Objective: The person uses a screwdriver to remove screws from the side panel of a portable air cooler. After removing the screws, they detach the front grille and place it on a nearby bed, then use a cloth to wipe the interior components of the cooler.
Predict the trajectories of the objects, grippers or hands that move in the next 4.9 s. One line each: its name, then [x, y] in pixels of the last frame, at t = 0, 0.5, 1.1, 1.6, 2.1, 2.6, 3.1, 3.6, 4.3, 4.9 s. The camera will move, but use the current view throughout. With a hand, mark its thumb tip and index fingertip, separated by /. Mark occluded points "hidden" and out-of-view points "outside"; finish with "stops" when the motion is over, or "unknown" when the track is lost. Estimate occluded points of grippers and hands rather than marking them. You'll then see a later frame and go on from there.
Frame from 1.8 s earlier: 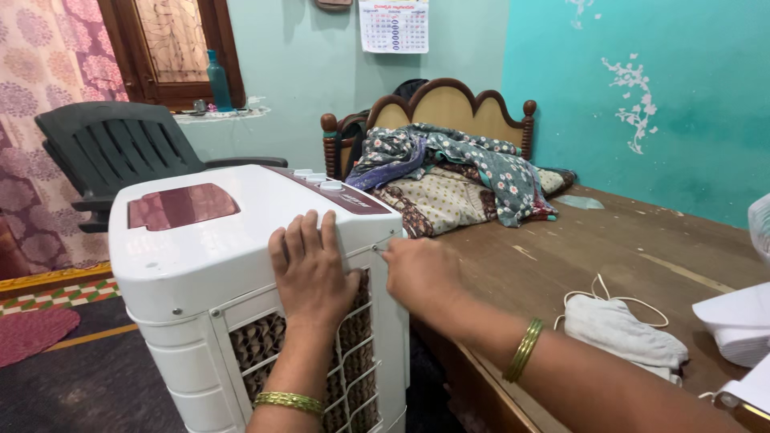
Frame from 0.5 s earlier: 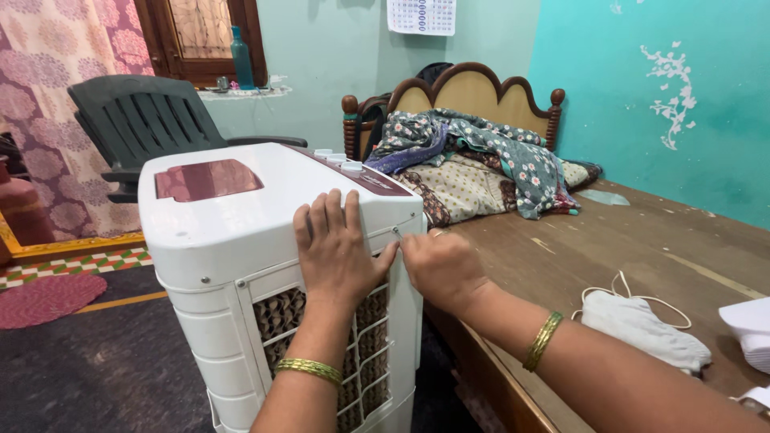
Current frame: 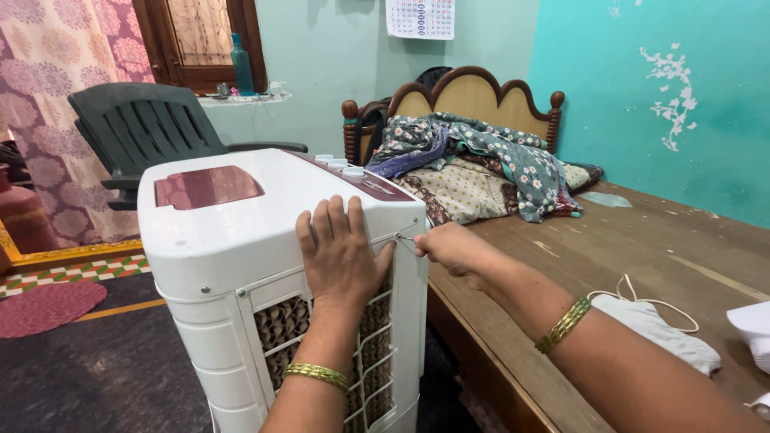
small screwdriver with maroon handle: [414, 242] [409, 250] [412, 246] [414, 243] [413, 241] [401, 240] [400, 241] [403, 239] [398, 237] hidden
left hand: [392, 246]/[350, 197] [389, 255]/[352, 197] [388, 252]/[355, 195] [382, 254]/[350, 193] stops
right hand: [414, 238]/[418, 256] [416, 257]/[426, 260] [413, 242]/[415, 241] [420, 236]/[413, 258] [419, 239]/[416, 248] [403, 255]/[411, 252] [400, 240]/[399, 257] [404, 225]/[393, 244] [396, 239]/[409, 234] [385, 240]/[404, 240]

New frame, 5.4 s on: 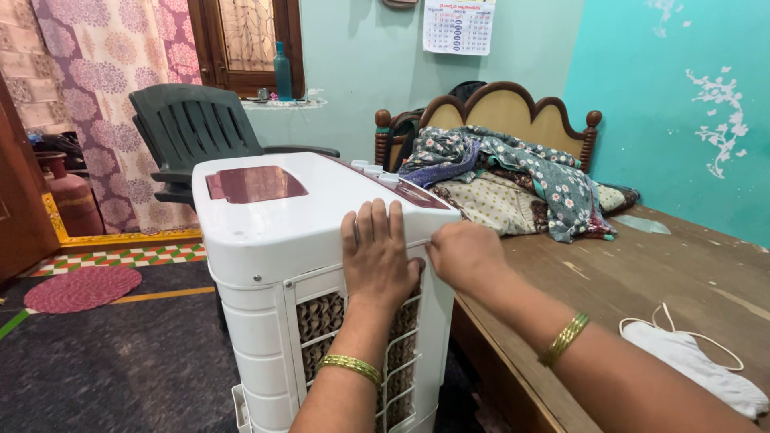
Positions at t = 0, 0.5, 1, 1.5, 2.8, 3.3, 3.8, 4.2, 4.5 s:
small screwdriver with maroon handle: hidden hidden hidden hidden [466, 313] [350, 295] [331, 298] [331, 294] [327, 292]
small metal screw: hidden [535, 297] [552, 324] [568, 347] stops
small metal screw: [289, 284] [289, 284] [289, 284] [289, 284] [289, 284] [289, 284] [313, 285] stops
left hand: [415, 260]/[393, 201] [460, 285]/[460, 236] [590, 386]/[564, 355] [599, 392]/[568, 360] [423, 320]/[412, 299] [329, 307]/[309, 234] [320, 313]/[308, 234] [312, 316]/[305, 234] [309, 314]/[305, 233]
right hand: [428, 248]/[443, 249] [534, 298]/[540, 295] [572, 349]/[568, 345] [577, 344]/[579, 347] [476, 323]/[463, 312] [357, 301]/[351, 291] [340, 299]/[336, 309] [339, 294]/[331, 316] [328, 286]/[327, 309]

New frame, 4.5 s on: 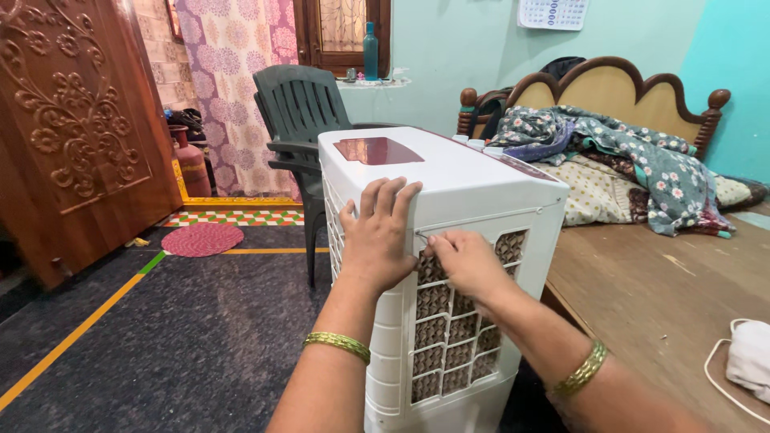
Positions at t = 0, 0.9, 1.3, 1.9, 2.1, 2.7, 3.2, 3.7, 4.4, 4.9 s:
left hand: [411, 257]/[416, 185] [422, 254]/[416, 182] [413, 246]/[418, 182] [417, 258]/[416, 182] [423, 251]/[420, 190] [422, 239]/[420, 233] [426, 246]/[422, 235] [426, 243]/[420, 231] [429, 242]/[422, 233] [422, 248]/[418, 233]
right hand: [429, 235]/[427, 255] [426, 239]/[426, 255] [432, 244]/[440, 228] [434, 239]/[425, 249] [439, 252]/[440, 246] [435, 231]/[432, 253] [439, 252]/[449, 258] [447, 236]/[435, 262] [437, 251]/[437, 239] [435, 250]/[431, 242]

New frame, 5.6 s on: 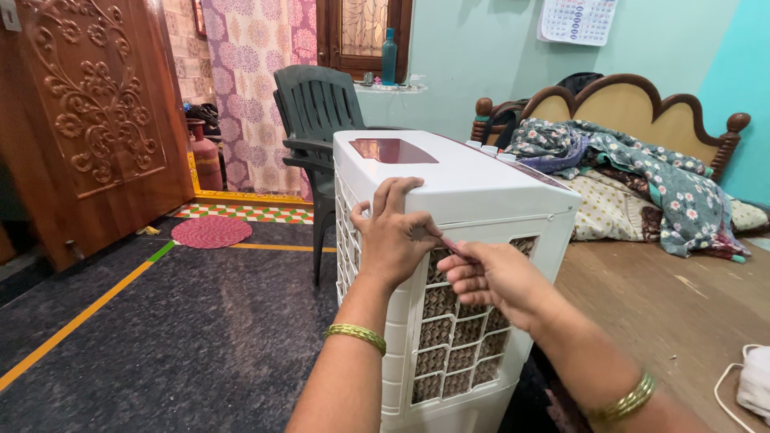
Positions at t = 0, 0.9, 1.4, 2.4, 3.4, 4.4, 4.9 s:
left hand: [441, 246]/[435, 235] [437, 247]/[429, 235] [439, 248]/[433, 233] [435, 251]/[433, 234] [432, 252]/[432, 235] [432, 255]/[414, 182] [428, 253]/[414, 182]
right hand: [466, 245]/[450, 268] [452, 268]/[450, 246] [456, 259]/[456, 250] [458, 257]/[467, 251] [460, 254]/[468, 261] [455, 249]/[448, 256] [457, 250]/[445, 264]

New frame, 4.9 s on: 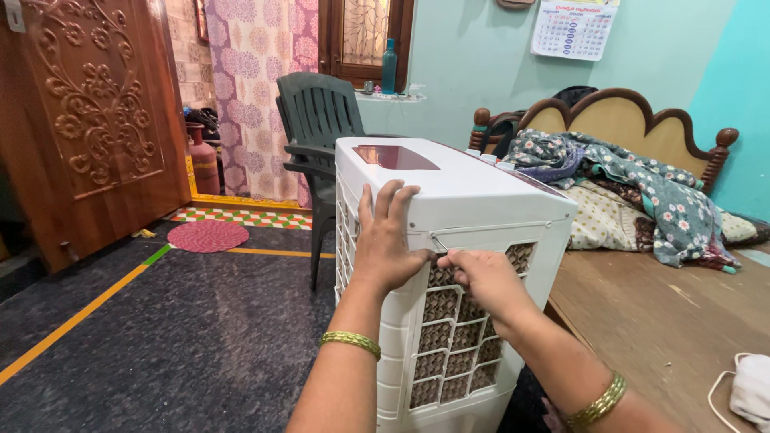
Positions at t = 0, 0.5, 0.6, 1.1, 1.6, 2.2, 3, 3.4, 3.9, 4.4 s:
small screwdriver with maroon handle: [444, 249] [446, 248] [440, 248] [447, 248] [439, 243] [459, 234] [446, 240] [453, 241] [461, 242] hidden
left hand: [426, 257]/[415, 188] [434, 255]/[416, 191] [435, 251]/[416, 190] [433, 247]/[415, 190] [433, 246]/[415, 189] [439, 246]/[416, 192] [432, 244]/[414, 188] [436, 242]/[415, 189] [440, 248]/[416, 190] [431, 255]/[416, 189]
right hand: [455, 255]/[443, 269] [455, 252]/[456, 254] [453, 270]/[455, 259] [452, 245]/[446, 260] [445, 275]/[441, 250] [464, 237]/[462, 230] [439, 246]/[445, 232] [447, 251]/[436, 233] [439, 234]/[451, 245] [439, 249]/[449, 247]

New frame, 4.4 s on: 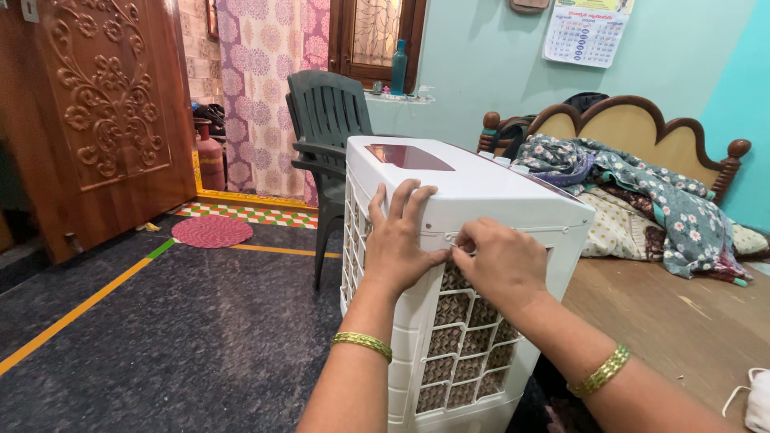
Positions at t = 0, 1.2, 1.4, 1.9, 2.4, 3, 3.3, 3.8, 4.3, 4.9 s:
small screwdriver with maroon handle: hidden hidden hidden hidden hidden hidden [646, 364] [597, 288] [504, 292] [465, 289]
small metal screw: [452, 239] [724, 373] [731, 384] [715, 399] stops
left hand: [445, 255]/[432, 188] [650, 402]/[642, 366] outside/[672, 396] [730, 431]/[697, 392] [734, 432]/[698, 393] outside outside/[574, 424] [511, 268]/[503, 218] [441, 296]/[469, 197] [434, 297]/[468, 197]
right hand: [454, 249]/[464, 248] [727, 375]/[724, 369] [736, 389]/[732, 385] [717, 404]/[717, 400] [730, 392]/[729, 389] [717, 366]/[691, 374] [648, 365]/[638, 360] [583, 287]/[584, 290] [487, 280]/[498, 278] [446, 271]/[453, 269]

